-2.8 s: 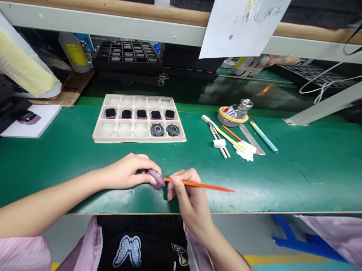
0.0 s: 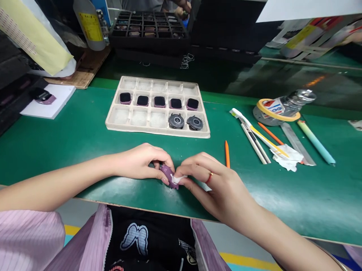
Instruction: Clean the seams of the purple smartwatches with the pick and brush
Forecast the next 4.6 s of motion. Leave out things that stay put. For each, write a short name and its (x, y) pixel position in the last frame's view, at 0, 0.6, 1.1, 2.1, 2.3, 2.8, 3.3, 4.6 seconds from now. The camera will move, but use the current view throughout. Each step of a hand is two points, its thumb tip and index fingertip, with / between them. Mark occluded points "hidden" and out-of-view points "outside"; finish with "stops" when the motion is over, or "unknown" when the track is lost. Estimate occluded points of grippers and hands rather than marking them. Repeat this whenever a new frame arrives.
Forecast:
small white cleaning sponge: (178, 179) (177, 176) (174, 171) (179, 189) (171, 180) (181, 183) (179, 177) (179, 186)
right hand: (178, 172)/(174, 178) (176, 171)/(173, 176) (173, 168)/(170, 174) (181, 185)/(170, 182) (179, 185)/(170, 182) (181, 180)/(176, 182) (176, 171)/(173, 176) (176, 178)/(173, 183)

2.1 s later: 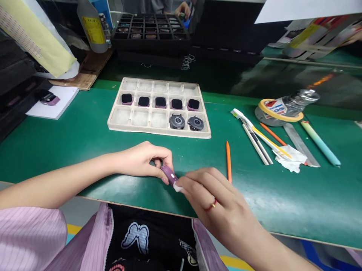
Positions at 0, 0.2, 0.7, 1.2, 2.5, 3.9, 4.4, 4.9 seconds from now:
purple smartwatch: (169, 175) (166, 172) (169, 177) (171, 178) (171, 178) (158, 148) (159, 148) (163, 151)
small white cleaning sponge: (178, 187) (171, 179) (181, 181) (179, 175) (180, 182) (220, 150) stops
yellow and white toothbrush: (260, 133) (260, 133) (260, 133) (260, 133) (260, 133) (263, 114) (215, 120) (204, 146)
left hand: (171, 180)/(168, 176) (170, 181)/(167, 174) (170, 181)/(167, 176) (169, 185)/(165, 176) (171, 181)/(167, 178) (151, 134)/(165, 139) (159, 134)/(166, 139) (161, 138)/(171, 144)
right hand: (181, 184)/(170, 181) (179, 184)/(170, 181) (181, 179)/(176, 181) (176, 170)/(173, 175) (176, 177)/(173, 182) (257, 113)/(257, 118) (187, 127)/(196, 143) (191, 130)/(197, 147)

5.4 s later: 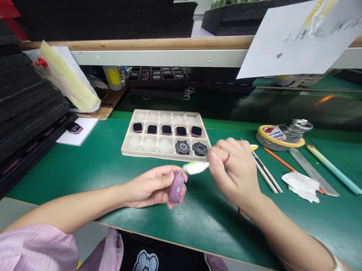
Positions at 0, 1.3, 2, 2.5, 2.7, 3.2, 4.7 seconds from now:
purple smartwatch: (176, 187) (175, 177) (179, 187) (175, 182) (174, 183) (174, 183) hidden
orange plastic pick: (241, 211) (241, 211) (241, 211) (241, 211) (241, 211) (241, 211) (219, 181)
yellow and white toothbrush: (221, 158) (221, 160) (227, 155) (214, 175) (253, 151) (261, 157) (285, 158)
left hand: (177, 173)/(185, 180) (172, 164)/(180, 168) (178, 172)/(186, 178) (178, 169)/(183, 175) (177, 169)/(182, 175) (175, 172)/(179, 175) (182, 190)/(186, 173)
right hand: (205, 155)/(208, 171) (213, 153)/(213, 170) (206, 154)/(211, 169) (201, 168)/(206, 178) (225, 138)/(230, 158) (251, 151)/(267, 159) (237, 198)/(216, 197)

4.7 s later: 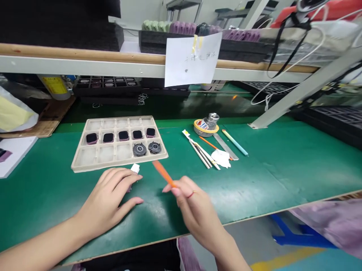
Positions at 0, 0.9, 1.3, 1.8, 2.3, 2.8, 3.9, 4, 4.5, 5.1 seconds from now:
orange plastic pick: (166, 175) (154, 184) (144, 168) (126, 164) (120, 169) (119, 168) (122, 168) stops
white utility knife: (200, 154) (197, 149) (180, 140) (163, 164) (160, 170) (159, 173) (160, 174) (161, 174) (168, 163) (161, 174)
left hand: (139, 195)/(140, 177) (159, 185)/(161, 186) (152, 164)/(158, 168) (142, 160)/(149, 165) (141, 166)/(149, 173) (147, 165)/(151, 173) (146, 165)/(151, 175) (146, 166)/(153, 170) (143, 160)/(156, 158) (146, 166)/(152, 172)
right hand: (177, 186)/(165, 191) (195, 150)/(199, 149) (183, 142)/(176, 144) (162, 166)/(153, 164) (157, 172)/(153, 168) (156, 174)/(151, 173) (155, 175)/(152, 176) (155, 175)/(152, 175) (160, 165)/(159, 169) (156, 173)/(154, 174)

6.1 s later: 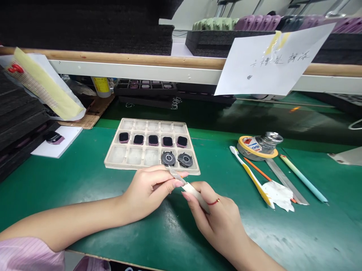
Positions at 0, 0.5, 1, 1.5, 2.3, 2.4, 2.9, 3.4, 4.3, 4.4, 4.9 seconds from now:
orange plastic pick: (160, 183) (160, 182) (165, 178) (178, 190) (179, 195) (179, 194) (180, 195) (179, 197) (182, 184) hidden hidden
white utility knife: (193, 192) (193, 192) (195, 186) (201, 202) (199, 206) (200, 206) (199, 207) (198, 206) (197, 197) stops
left hand: (180, 180)/(184, 189) (181, 179)/(180, 189) (183, 177)/(186, 185) (188, 208)/(197, 183) (189, 207)/(195, 186) (190, 209)/(195, 185) (189, 208)/(199, 187) (190, 209)/(195, 191) (179, 189)/(188, 197) (180, 188)/(187, 199) (185, 190)/(193, 191)
right hand: (190, 192)/(188, 193) (189, 192)/(188, 193) (192, 186)/(190, 190) (191, 202)/(197, 211) (190, 206)/(198, 218) (191, 206)/(198, 218) (189, 207)/(197, 219) (189, 207)/(195, 218) (193, 196)/(192, 200) stops

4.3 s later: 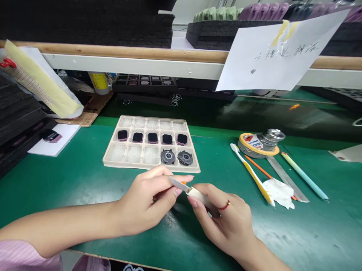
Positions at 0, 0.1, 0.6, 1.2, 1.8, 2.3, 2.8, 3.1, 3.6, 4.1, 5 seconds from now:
orange plastic pick: (182, 183) hidden hidden hidden hidden hidden (163, 184) (167, 184) (163, 183) stops
left hand: (179, 188)/(188, 196) (179, 187)/(186, 198) (185, 189)/(193, 190) (184, 186)/(184, 199) (183, 188)/(186, 200) (184, 183)/(184, 198) (183, 180)/(186, 191) (185, 182)/(188, 191) (178, 181)/(190, 182) (182, 183)/(189, 183) (181, 181)/(186, 189)

